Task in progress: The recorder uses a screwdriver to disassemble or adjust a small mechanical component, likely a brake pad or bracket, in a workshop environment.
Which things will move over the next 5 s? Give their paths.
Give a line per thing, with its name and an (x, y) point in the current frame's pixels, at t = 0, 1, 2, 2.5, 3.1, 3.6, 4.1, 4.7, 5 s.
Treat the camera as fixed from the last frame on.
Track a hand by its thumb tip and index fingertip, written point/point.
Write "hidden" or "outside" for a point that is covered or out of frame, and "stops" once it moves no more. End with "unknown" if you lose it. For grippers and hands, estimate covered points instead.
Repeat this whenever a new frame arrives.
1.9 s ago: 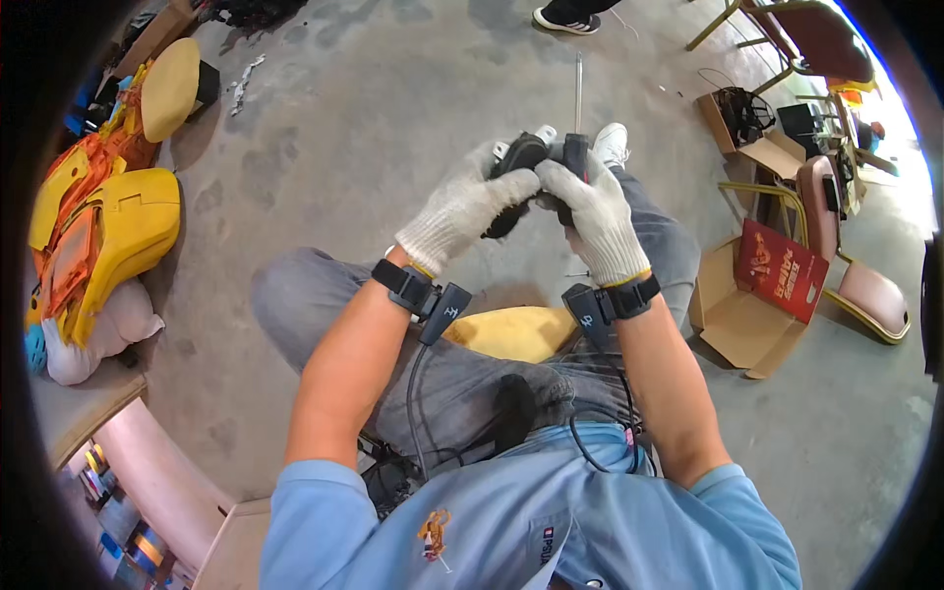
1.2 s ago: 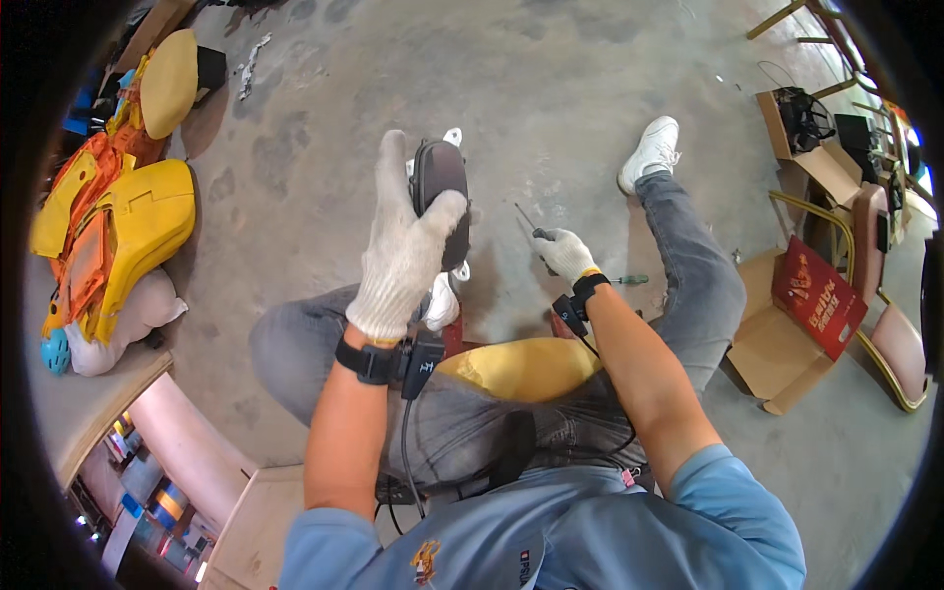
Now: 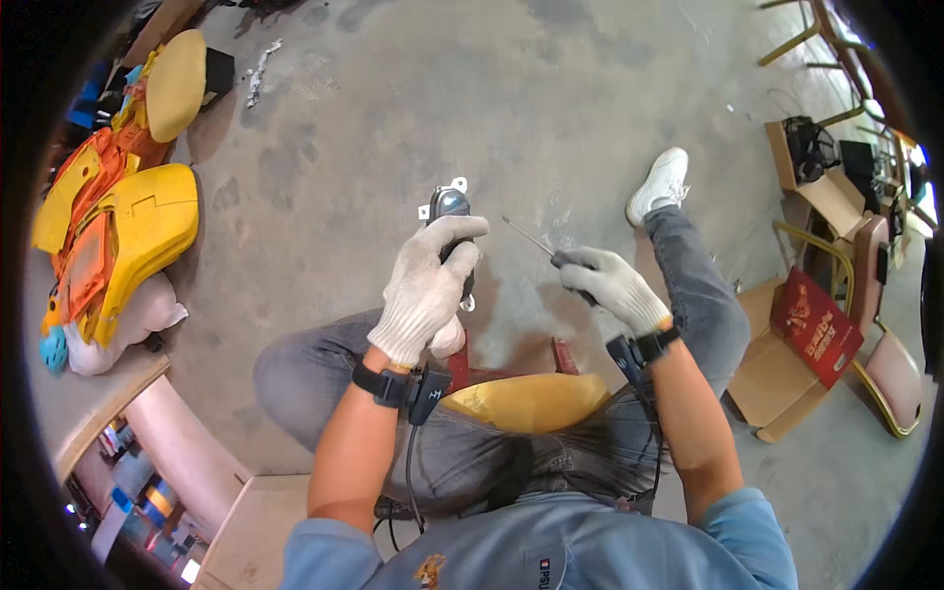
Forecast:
black oval component with white mounting tabs: (451, 240) (522, 284) stops
screwdriver with black and red handle: (558, 258) (617, 364) (621, 364) (624, 366) (625, 364) (624, 364) (629, 356) (642, 331) (647, 326)
left hand: (471, 249)/(477, 232) (532, 312)/(552, 291) (542, 305)/(552, 297) (541, 304)/(550, 298) (541, 299)/(554, 291) (545, 299)/(554, 293) (542, 302)/(549, 296) (540, 299)/(546, 291) (539, 299)/(557, 273)
right hand: (566, 276)/(558, 266) (632, 401)/(621, 365) (637, 402)/(625, 368) (638, 403)/(627, 370) (639, 403)/(628, 366) (636, 404)/(627, 365) (644, 407)/(648, 356) (687, 372)/(693, 336) (687, 373)/(695, 337)

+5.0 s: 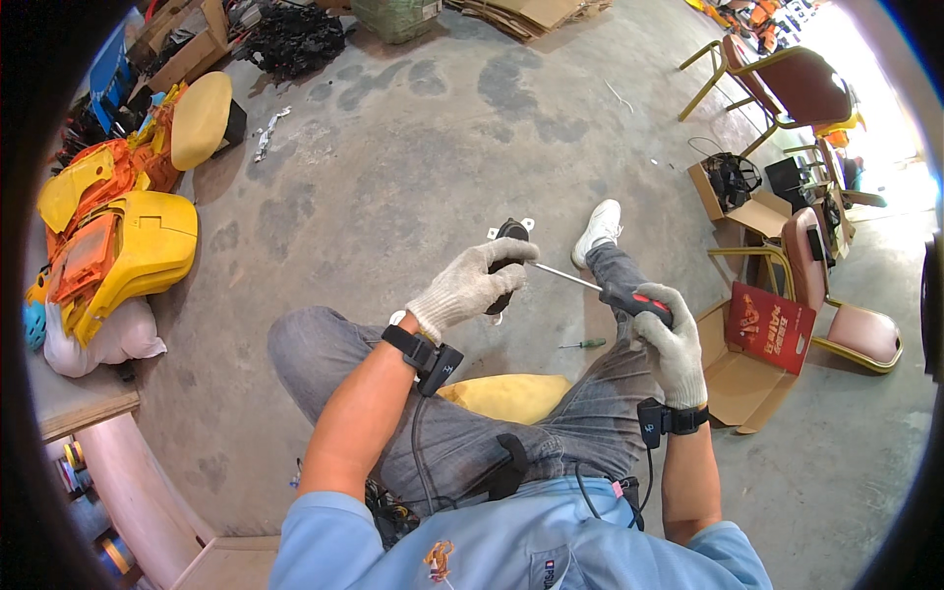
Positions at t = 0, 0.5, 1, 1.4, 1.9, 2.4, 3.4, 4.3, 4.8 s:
black oval component with white mounting tabs: (504, 267) (504, 258) (505, 249) (505, 247) (505, 248) (509, 251) stops
screwdriver with black and red handle: (602, 292) (605, 268) (591, 266) (591, 266) (590, 266) (594, 271) (595, 276) stops
left hand: (519, 277)/(529, 264) (518, 269)/(503, 224) (512, 269)/(496, 228) (511, 266)/(496, 221) (512, 269)/(499, 223) (515, 278)/(508, 224) (518, 281)/(511, 226) stops
right hand: (642, 319)/(641, 294) (645, 302)/(646, 280) (631, 298)/(632, 275) (631, 297)/(633, 274) (627, 300)/(633, 273) (638, 297)/(641, 279) (632, 301)/(638, 281) (640, 297)/(640, 281) (635, 304)/(634, 285)

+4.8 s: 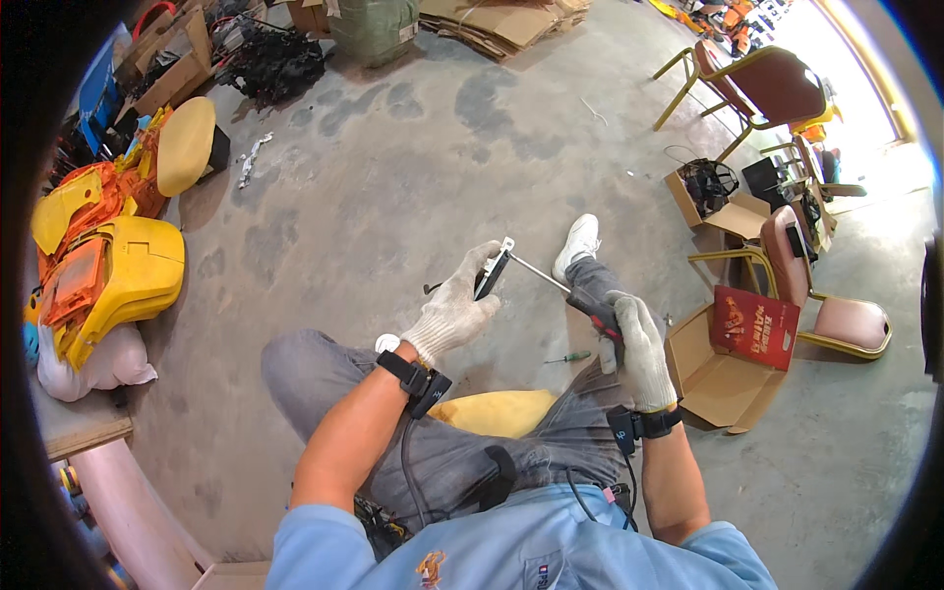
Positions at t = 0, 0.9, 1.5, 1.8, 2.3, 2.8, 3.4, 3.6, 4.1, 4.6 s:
black oval component with white mounting tabs: (490, 274) (492, 274) (494, 275) (495, 275) (494, 277) (495, 278) (505, 308) (507, 312) (495, 276) (474, 263)
screwdriver with black and red handle: (571, 294) (572, 294) (571, 296) (572, 299) (571, 301) (574, 301) (591, 288) (567, 269) (560, 225) (537, 212)
left hand: (498, 300)/(492, 248) (498, 301)/(494, 251) (498, 303)/(496, 248) (498, 304)/(497, 249) (498, 306)/(496, 252) (495, 308)/(495, 255) (514, 311)/(517, 274) (519, 313)/(524, 277) (497, 282)/(489, 257) (485, 264)/(477, 245)
right hand: (612, 316)/(611, 297) (628, 302)/(618, 295) (614, 310)/(614, 295) (606, 318)/(601, 307) (605, 317)/(599, 310) (616, 317)/(605, 310) (569, 311)/(570, 312) (545, 287)/(548, 293) (531, 253)/(535, 250) (510, 234)/(510, 233)

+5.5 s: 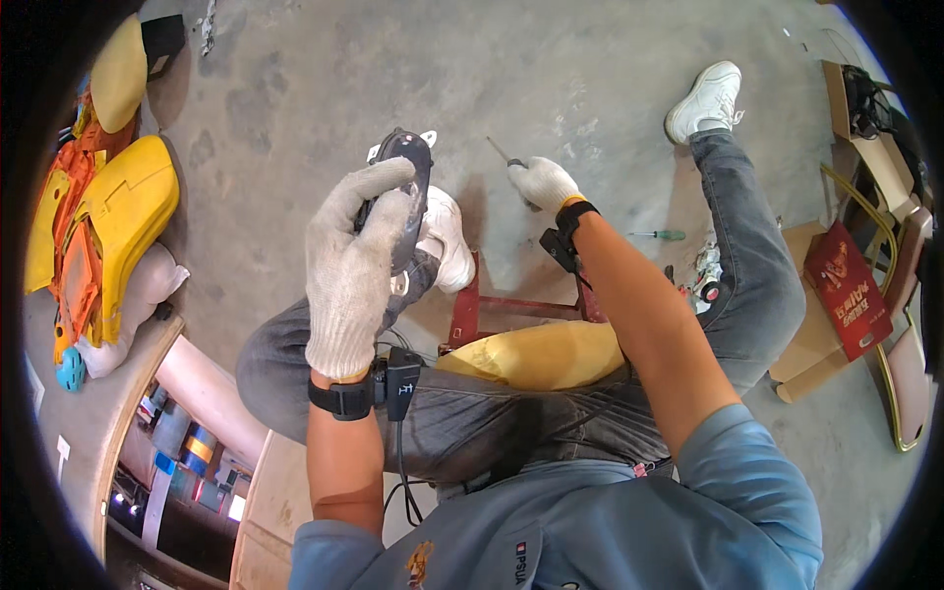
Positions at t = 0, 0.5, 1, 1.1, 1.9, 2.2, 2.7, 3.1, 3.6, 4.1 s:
black oval component with white mounting tabs: (406, 204) (405, 206) (439, 192) (460, 210) (537, 256) (532, 250) (528, 226) (535, 219) (535, 222) (544, 216)
screwdriver with black and red handle: (516, 167) (523, 169) (601, 210) (620, 245) (632, 337) (628, 343) (654, 362) stops
left hand: (396, 197)/(403, 174) (405, 199)/(411, 180) (445, 192)/(450, 170) (473, 206)/(487, 185) (551, 250)/(570, 229) (554, 253)/(565, 232) (545, 262)/(555, 234) (538, 253)/(552, 228) (538, 256)/(553, 231) (537, 257)/(556, 238)
right hand: (511, 164)/(522, 189) (521, 167)/(526, 188) (619, 247)/(605, 222) (634, 294)/(622, 252) (638, 383)/(635, 333) (637, 391)/(637, 340) (658, 411)/(678, 365) (655, 414)/(674, 367) unknown

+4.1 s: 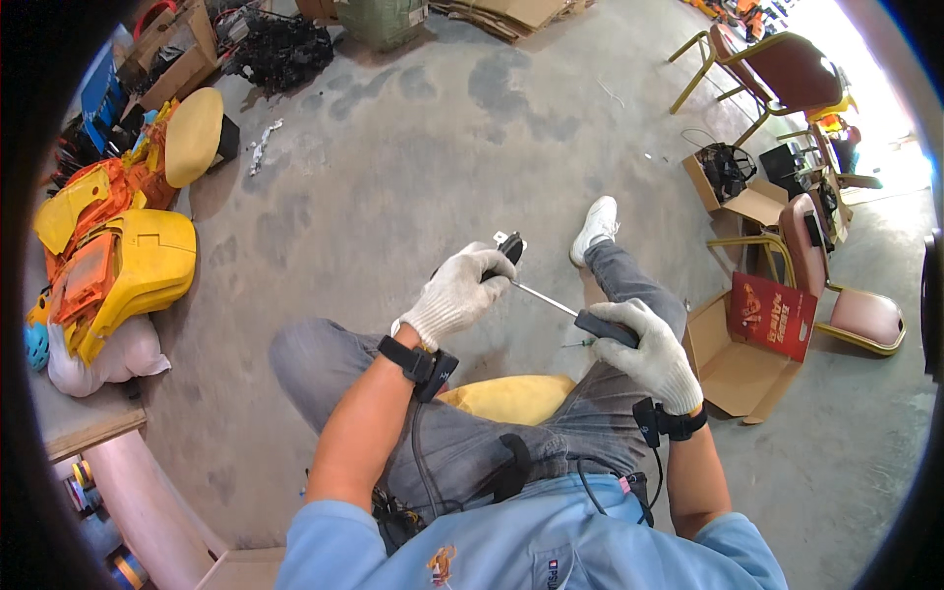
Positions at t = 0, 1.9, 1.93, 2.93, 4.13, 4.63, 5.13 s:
screwdriver with black and red handle: (578, 316) (609, 287) (609, 286) (599, 283) (583, 289) stops
left hand: (499, 285)/(508, 276) (516, 275)/(507, 244) (516, 272)/(510, 245) (522, 269)/(521, 242) (515, 281)/(504, 260) (515, 283)/(504, 251) (517, 285)/(502, 264)
right hand: (603, 345)/(600, 311) (637, 317)/(635, 294) (637, 317)/(634, 294) (626, 325)/(628, 293) (612, 328)/(617, 291) (618, 324)/(625, 288) (625, 311)/(636, 284)

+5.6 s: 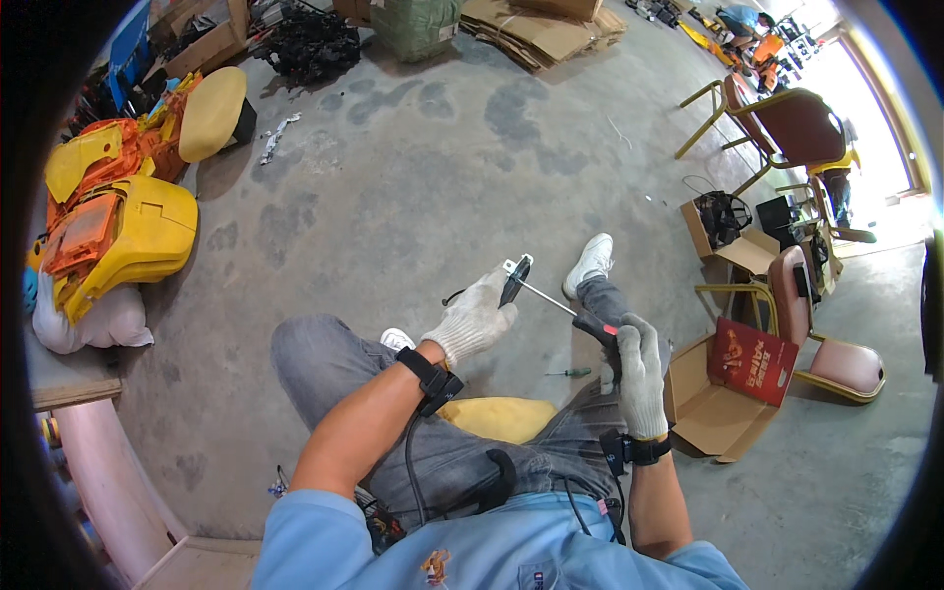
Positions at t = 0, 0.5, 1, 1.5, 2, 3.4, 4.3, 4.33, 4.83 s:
left hand: (513, 310)/(500, 288) (511, 308)/(498, 288) (511, 309)/(498, 288) (512, 311)/(500, 288) (514, 312)/(502, 288) (509, 306)/(500, 282) (505, 309)/(505, 272) (506, 308)/(509, 272) (513, 310)/(520, 270)

